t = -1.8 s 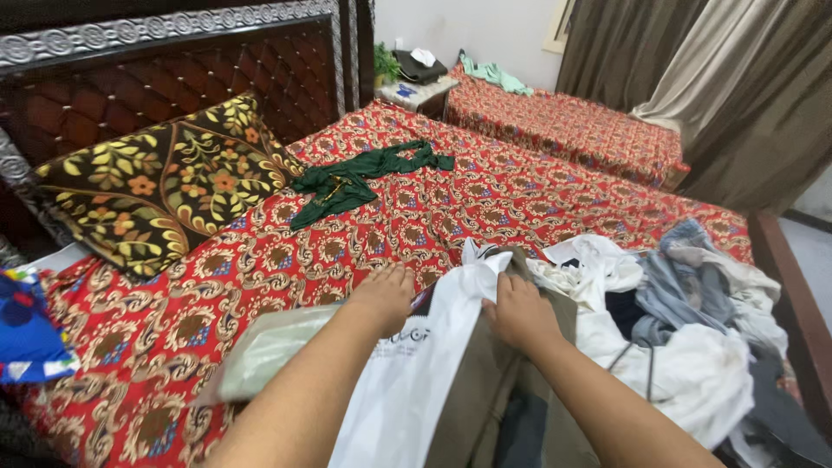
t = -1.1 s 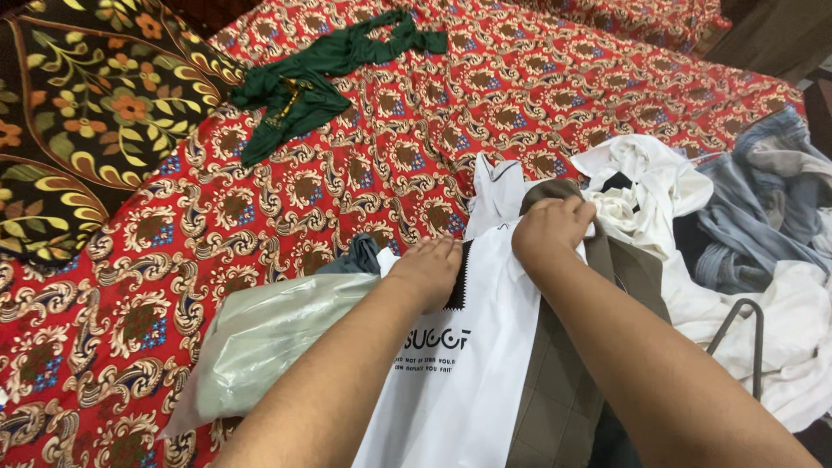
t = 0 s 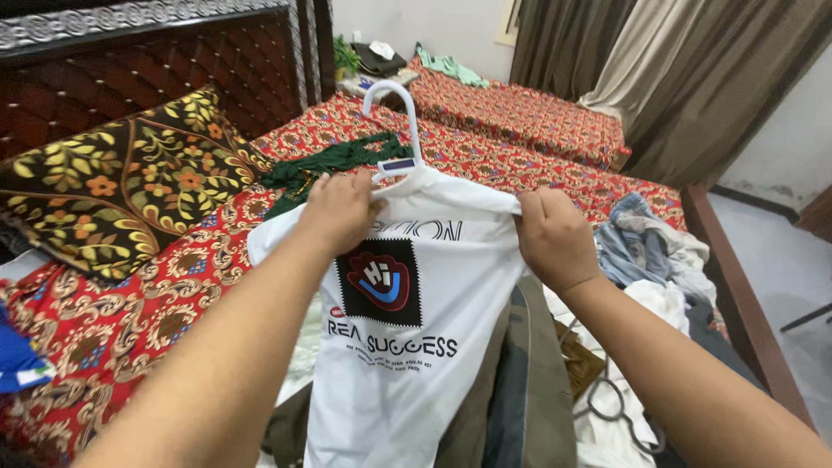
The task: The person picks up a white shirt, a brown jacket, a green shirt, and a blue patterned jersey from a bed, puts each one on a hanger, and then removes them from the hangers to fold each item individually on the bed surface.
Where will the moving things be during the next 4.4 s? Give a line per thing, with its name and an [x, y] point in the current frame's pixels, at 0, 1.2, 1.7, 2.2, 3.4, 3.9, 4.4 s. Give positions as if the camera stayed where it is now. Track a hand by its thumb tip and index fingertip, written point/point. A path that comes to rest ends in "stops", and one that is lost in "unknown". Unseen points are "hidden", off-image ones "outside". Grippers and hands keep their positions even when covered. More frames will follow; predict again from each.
white printed T-shirt on white hanger: [397, 299] [16, 313] [131, 248] [114, 225] [160, 288] stops
left hand: [383, 203]/[367, 177] outside [17, 112]/[14, 114] outside [257, 170]/[272, 149] [356, 218]/[375, 200] [390, 246]/[406, 233]
right hand: [520, 212]/[523, 203] [166, 146]/[171, 137] [202, 135]/[217, 123] [232, 163]/[243, 154] [313, 207]/[327, 187] [406, 261]/[423, 244] [451, 274]/[494, 258]

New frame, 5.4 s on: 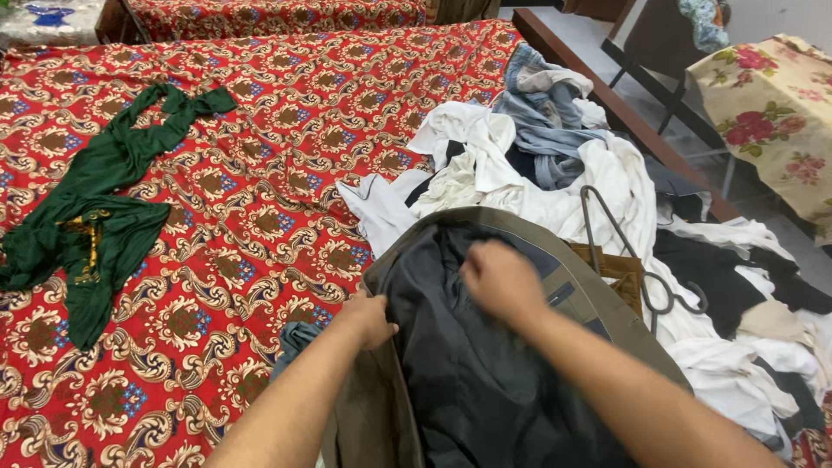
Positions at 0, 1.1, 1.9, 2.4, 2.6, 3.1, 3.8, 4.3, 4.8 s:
olive-brown suit jacket: [481, 364] [463, 289] outside outside hidden hidden [295, 412] [265, 418] outside
dark plastic hanger: [627, 266] [627, 266] [627, 266] [627, 266] [627, 266] [627, 266] [619, 279] [673, 156] [257, 274]
left hand: [396, 330]/[382, 298] [338, 271]/[333, 272] outside unknown
right hand: [464, 265]/[472, 261] [642, 276]/[678, 283] [352, 267]/[364, 245] unknown

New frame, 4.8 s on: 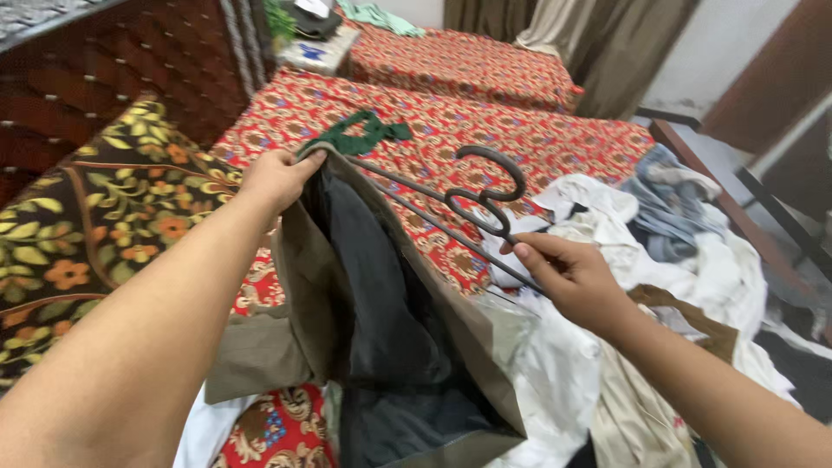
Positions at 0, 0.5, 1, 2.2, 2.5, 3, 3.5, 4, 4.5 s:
olive-brown suit jacket: [377, 331] [248, 299] [247, 306] [197, 367] [218, 354] [276, 331] [326, 282] [338, 302] [311, 318]
dark plastic hanger: [462, 221] [415, 217] [371, 254] [293, 247] [293, 227] [288, 191] [298, 145] [363, 152] [364, 155]
left hand: [325, 160]/[297, 187] [182, 167]/[150, 128] [194, 119]/[196, 102] [240, 254]/[256, 249] [258, 199]/[247, 208] [233, 218]/[193, 166] [262, 107]/[246, 124] [348, 99]/[335, 117] [340, 96]/[317, 127]
right hand: [521, 252]/[510, 253] [477, 268]/[466, 279] [423, 311]/[420, 303] [325, 279]/[323, 300] [375, 317]/[360, 314] [419, 296]/[421, 281] [531, 113]/[526, 109] [412, 132]/[445, 99] [415, 141]/[420, 83]

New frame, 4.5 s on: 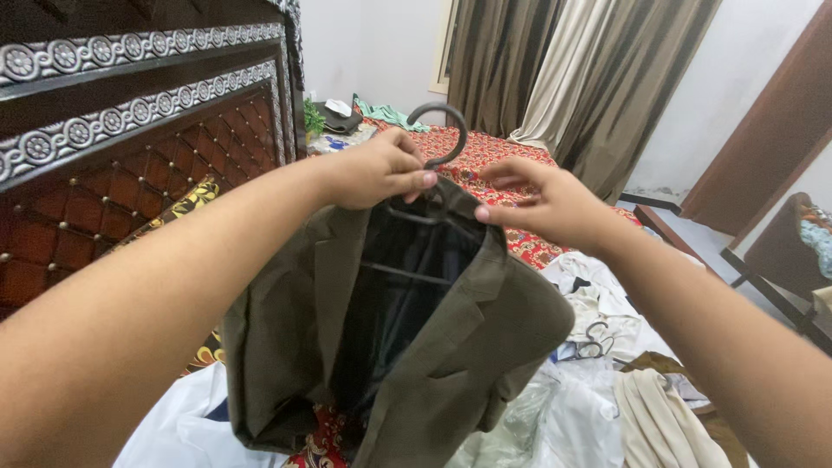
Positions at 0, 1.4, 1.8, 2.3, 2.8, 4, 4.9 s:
olive-brown suit jacket: [397, 331] [608, 257] [594, 268] [488, 311] [441, 299] [193, 400] [193, 400]
dark plastic hanger: [422, 224] [637, 59] [616, 81] [503, 128] [381, 108] outside outside
left hand: [431, 186]/[408, 203] [487, 124]/[445, 90] [582, 77]/[536, 32] [481, 137]/[424, 120] [370, 124]/[348, 117] [48, 354]/[37, 313] [495, 297]/[498, 270]
right hand: [482, 212]/[481, 180] outside/[683, 10] [650, 28]/[641, 23] [520, 84]/[511, 79] [430, 100]/[434, 69] [186, 331]/[176, 292] [564, 317]/[570, 295]

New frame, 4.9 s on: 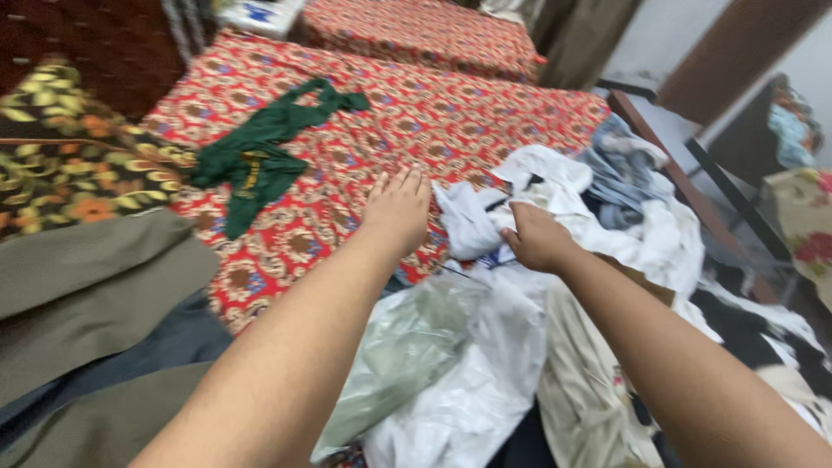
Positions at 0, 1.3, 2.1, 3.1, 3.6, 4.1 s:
pale green garment in plastic cover on wire hanger: [403, 358] [407, 294] [344, 184] outside outside outside
left hand: [417, 211]/[423, 175] [407, 219]/[407, 183] [338, 70]/[308, 82] outside outside [60, 228]/[53, 188]
right hand: [501, 229]/[511, 201] [457, 194]/[470, 210] [445, 50]/[439, 39] outside outside [202, 218]/[198, 182]

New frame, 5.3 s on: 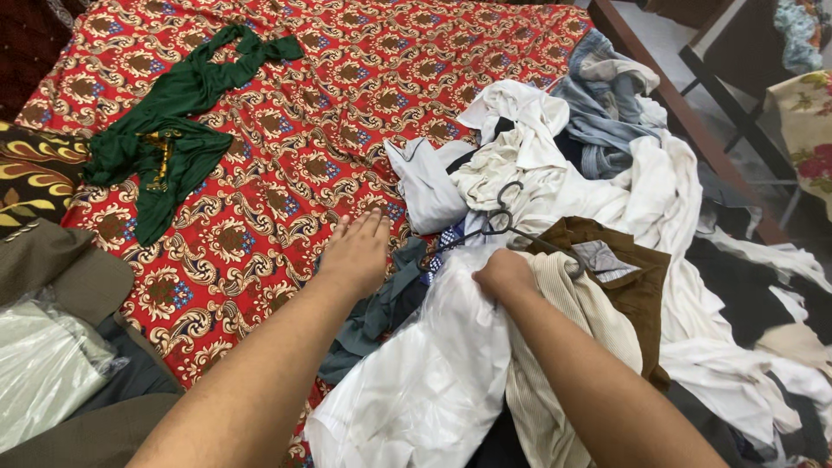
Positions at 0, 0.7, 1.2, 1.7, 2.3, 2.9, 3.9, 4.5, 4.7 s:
white garment in plastic cover on wire hanger: [429, 371] [366, 321] [139, 209] outside outside stops
dark hanger with beige and black garments: [559, 358] [559, 358] [559, 358] [559, 358] [559, 358] [559, 358] [540, 354] [576, 362] [579, 367]
left hand: [373, 250]/[382, 216] [361, 123]/[351, 141] outside outside outside [119, 271]/[106, 223] [395, 278]/[396, 245] [402, 286]/[402, 236] [451, 306]/[411, 223]
right hand: [472, 273]/[495, 270] [331, 207]/[348, 194] outside outside outside [309, 277]/[315, 233] [543, 260]/[555, 254] [601, 259]/[631, 276] [654, 245]/[688, 274]

